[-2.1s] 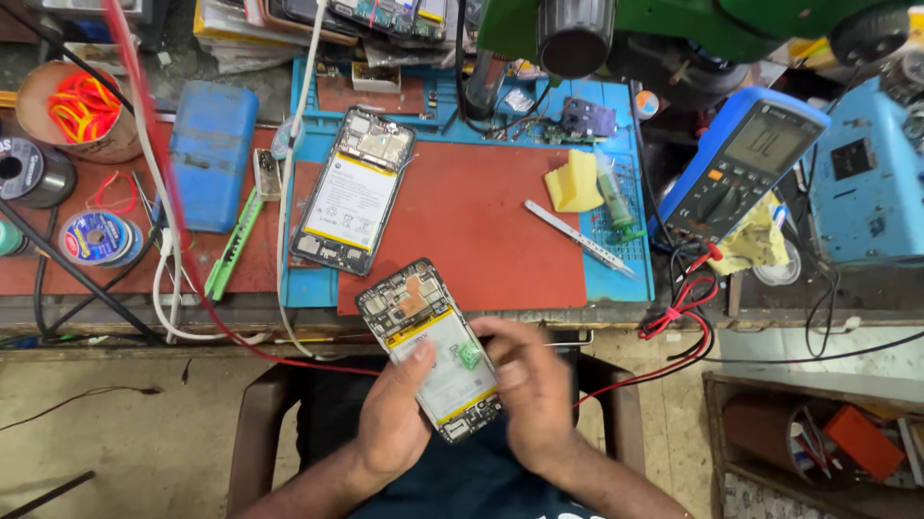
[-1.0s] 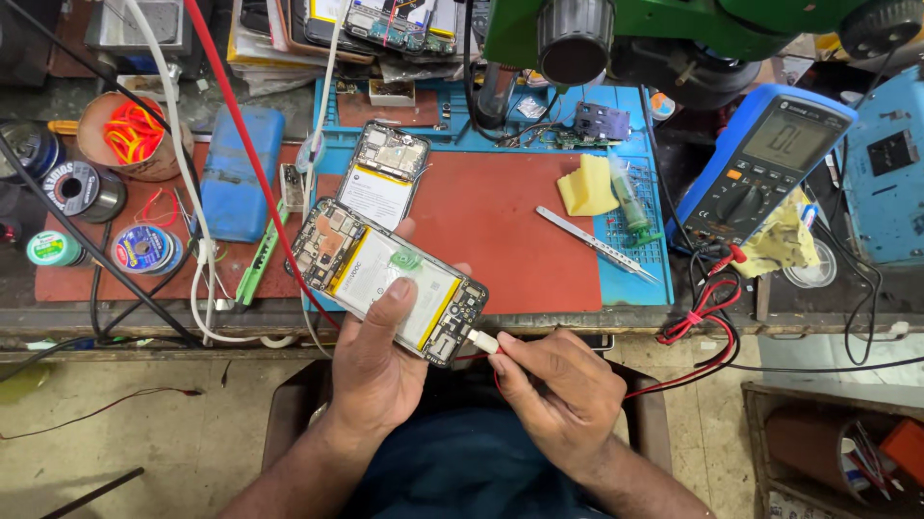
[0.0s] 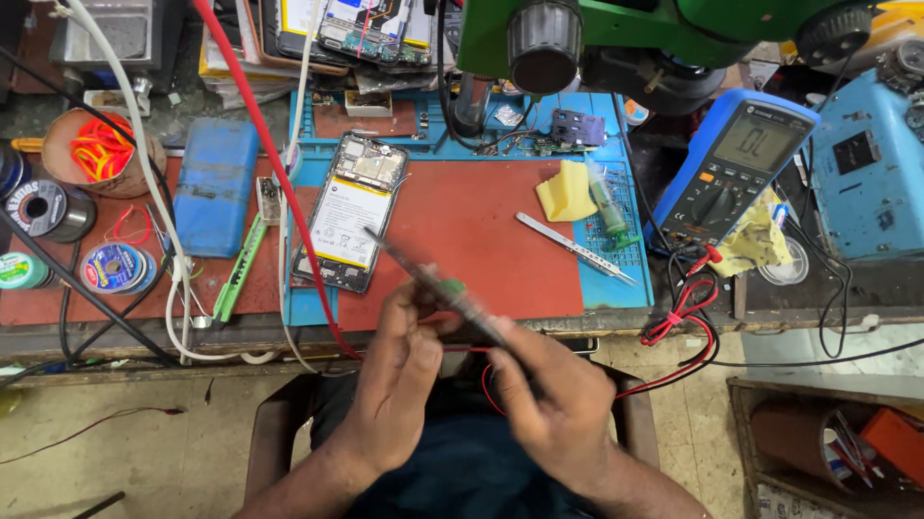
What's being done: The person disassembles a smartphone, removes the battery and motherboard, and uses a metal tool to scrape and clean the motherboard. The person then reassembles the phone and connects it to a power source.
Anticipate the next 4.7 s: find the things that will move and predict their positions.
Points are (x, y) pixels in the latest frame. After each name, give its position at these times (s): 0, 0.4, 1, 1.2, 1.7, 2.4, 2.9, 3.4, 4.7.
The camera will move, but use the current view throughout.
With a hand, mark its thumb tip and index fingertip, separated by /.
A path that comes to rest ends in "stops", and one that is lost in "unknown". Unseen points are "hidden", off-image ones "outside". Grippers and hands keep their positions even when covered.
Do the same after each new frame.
black Oppo smartphone: (450, 296) (469, 249) (463, 255) (457, 250) (333, 204) stops
opened Motorola smartphone: (351, 212) (351, 212) (351, 212) (334, 213) (111, 194) (414, 298) (469, 291) (473, 318) (486, 304)
red charging cable with white plug: (346, 350) (424, 353) (392, 358) (386, 357) (327, 430) (233, 396) stops
metal tweezers: (575, 248) (575, 248) (575, 248) (575, 248) (575, 248) (551, 237) (585, 218) (597, 230) (597, 230)
phone motherboard: (370, 160) (370, 160) (370, 160) (370, 160) (138, 80) (413, 231) (472, 237) (469, 266) hidden
left hand: (435, 346)/(430, 277) (406, 284)/(399, 233) (361, 250)/(287, 141) (336, 213)/(283, 134) (103, 228)/outside (399, 343)/(361, 248) (452, 345)/(435, 263) (459, 336)/(469, 304) (459, 327)/(433, 283)
right hand: (494, 353)/(505, 312) (509, 300)/(507, 274) (489, 310)/(489, 283) (477, 309)/(481, 277) (345, 263)/(356, 231) (549, 254)/(551, 230) (564, 248)/(569, 232) (511, 327)/(510, 291) (555, 332)/(501, 300)

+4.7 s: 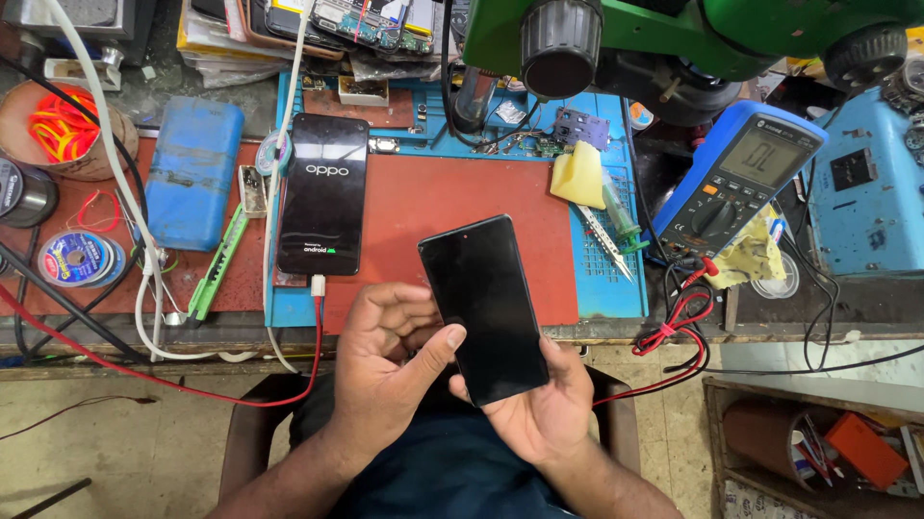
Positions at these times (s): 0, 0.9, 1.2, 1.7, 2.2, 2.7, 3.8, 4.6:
opened Motorola smartphone: (484, 310) (444, 354) (446, 353) (459, 352) (467, 358) (478, 361) stops
phone motherboard: hidden (432, 301) (441, 306) (461, 310) (468, 304) (489, 299) stops
left hand: (456, 334)/(431, 287) (448, 371)/(450, 326) (455, 373)/(457, 330) (466, 375)/(471, 332) (474, 375)/(479, 339) (485, 378)/(488, 335) (492, 374)/(497, 336) (494, 374)/(499, 333)
right hand: (555, 341)/(499, 306) (486, 364)/(496, 337) (480, 338)/(501, 300) (487, 340)/(500, 299) (486, 344)/(490, 304) (492, 346)/(484, 310) (505, 341)/(504, 294) (506, 342)/(514, 295)

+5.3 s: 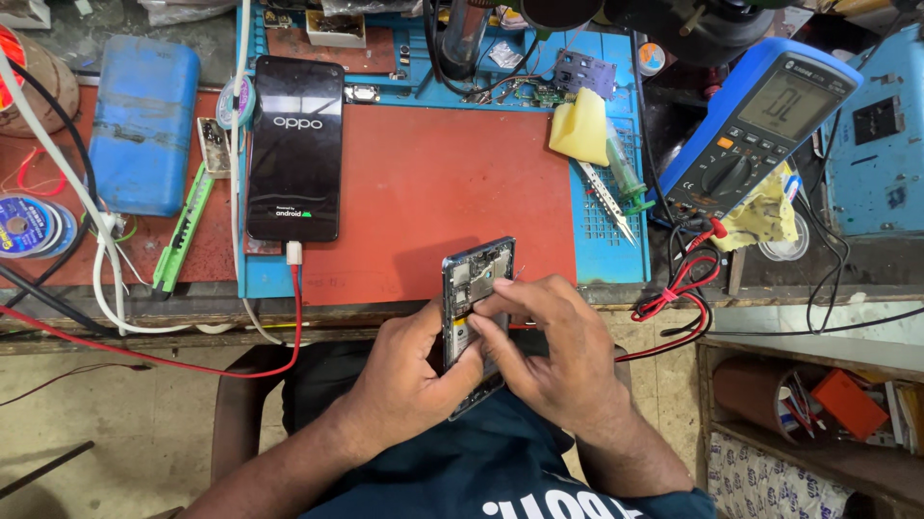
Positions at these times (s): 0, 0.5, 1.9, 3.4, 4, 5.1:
opened Motorola smartphone: (474, 324) (473, 329) (481, 340) (455, 341) (449, 340) (459, 334)
metal tweezers: (603, 198) (603, 198) (603, 198) (593, 302) (580, 317) (573, 308)
phone motherboard: (478, 274) (480, 280) (483, 280) (456, 284) (448, 282) (459, 275)
left hand: (482, 349)/(487, 299) (484, 352)/(493, 303) (486, 357)/(491, 314) (466, 317)/(470, 299) (466, 320)/(465, 290) (459, 303)/(468, 280)
right hand: (479, 324)/(502, 279) (480, 327)/(506, 271) (517, 287)/(528, 258) (567, 311)/(591, 292) (535, 329)/(569, 306) (541, 316)/(570, 306)

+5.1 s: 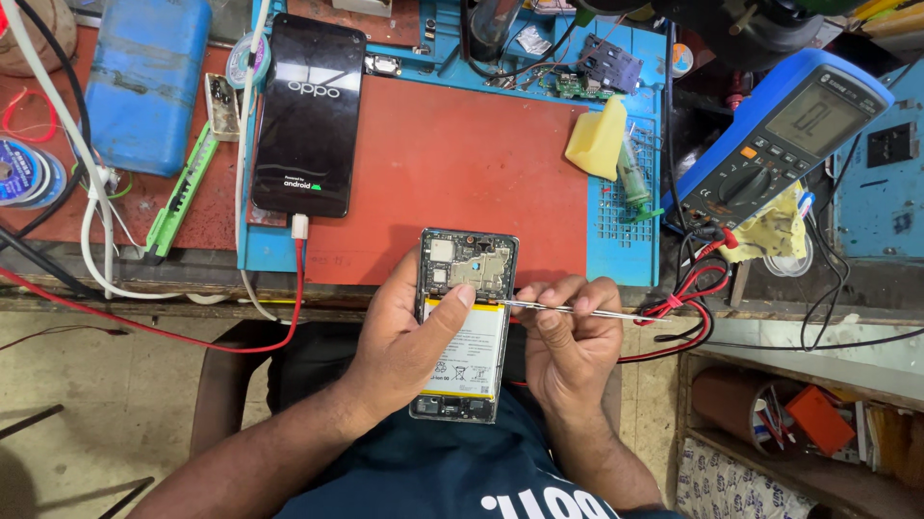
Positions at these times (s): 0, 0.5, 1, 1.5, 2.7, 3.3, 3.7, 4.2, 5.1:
opened Motorola smartphone: (463, 326) (467, 324) (462, 324) (462, 319) (460, 326) (462, 335) (452, 337) (380, 352) (324, 116)
metal tweezers: (585, 310) (601, 307) (619, 319) (590, 382) (579, 302) (586, 302) (514, 363) (546, 176) (558, 188)
phone motherboard: (469, 264) (470, 262) (464, 271) (465, 274) (472, 273) (474, 280) (463, 273) (473, 230) (473, 230)
left hand: (467, 294)/(478, 270) (469, 297)/(474, 266) (483, 305)/(470, 269) (488, 306)/(461, 272) (429, 320)/(430, 200) (459, 318)/(442, 213) (461, 308)/(439, 215) (378, 346)/(335, 235) (285, 177)/(202, 34)
right hand: (547, 314)/(577, 307) (580, 306)/(596, 294) (574, 312)/(611, 301) (531, 332)/(572, 344) (555, 308)/(568, 296) (570, 306)/(582, 293) (503, 307)/(517, 289) (548, 195)/(557, 170) (426, 389)/(490, 295)

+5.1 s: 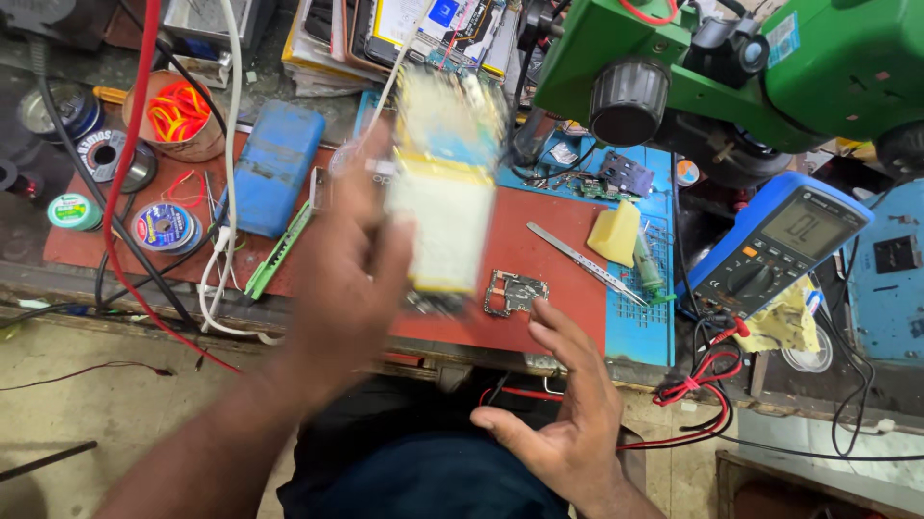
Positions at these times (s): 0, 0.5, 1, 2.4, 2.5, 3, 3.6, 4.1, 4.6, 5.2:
metal tweezers: (586, 264) (586, 264) (586, 264) (651, 332) (644, 333) (612, 353) (589, 344) (580, 338) stops
phone motherboard: (515, 294) (515, 294) (518, 291) (498, 285) stops
left hand: (410, 230)/(381, 146) (378, 46)/(357, 6) (439, 94)/(427, 55) (502, 304)/(503, 222) (502, 308)/(506, 223) (503, 312)/(488, 210) stops
right hand: (481, 405)/(538, 327) (547, 364)/(562, 348) (538, 316)/(564, 272) (589, 301)/(599, 292) (583, 307)/(595, 301) (551, 320)/(562, 310) (528, 310)/(539, 299) (524, 303)/(533, 291) stops

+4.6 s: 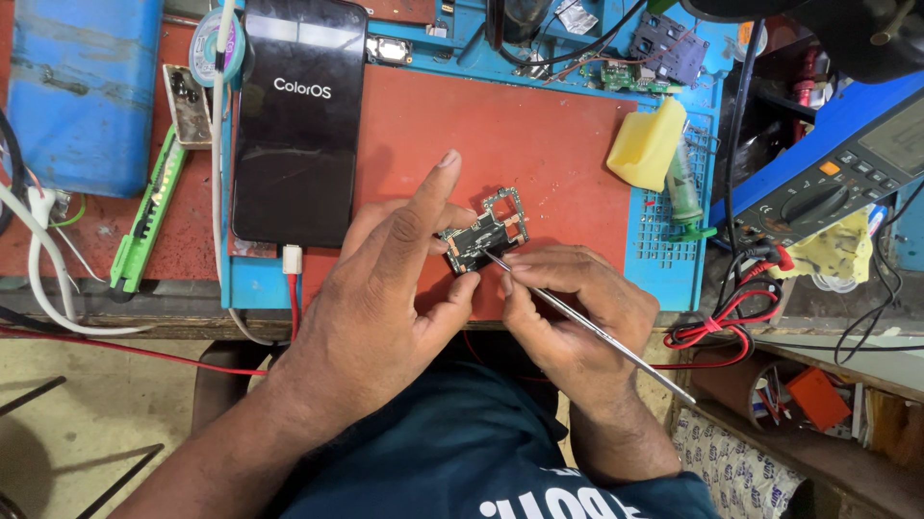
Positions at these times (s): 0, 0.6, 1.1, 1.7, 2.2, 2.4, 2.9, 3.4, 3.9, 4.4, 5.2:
metal tweezers: (591, 327) (589, 328) (587, 323) (587, 334) (589, 332) (602, 327) (600, 330) (625, 325) (618, 326) (616, 333) (590, 344)
left hand: (477, 289)/(452, 156) (477, 287)/(450, 155) (474, 285)/(449, 153) (473, 282)/(447, 153) (475, 284)/(453, 158) (476, 283)/(453, 158) (477, 283)/(460, 159) (478, 285)/(462, 158) (480, 287)/(458, 154) (480, 288)/(456, 156) (475, 289)/(482, 150)
right hand: (508, 274)/(522, 264) (510, 276)/(523, 268) (509, 275)/(521, 267) (511, 281)/(524, 273) (511, 283)/(524, 273) (517, 279)/(531, 268) (518, 278)/(532, 267) (532, 272)/(545, 260) (531, 268)/(546, 259) (538, 271)/(557, 268) (523, 297)/(530, 285)

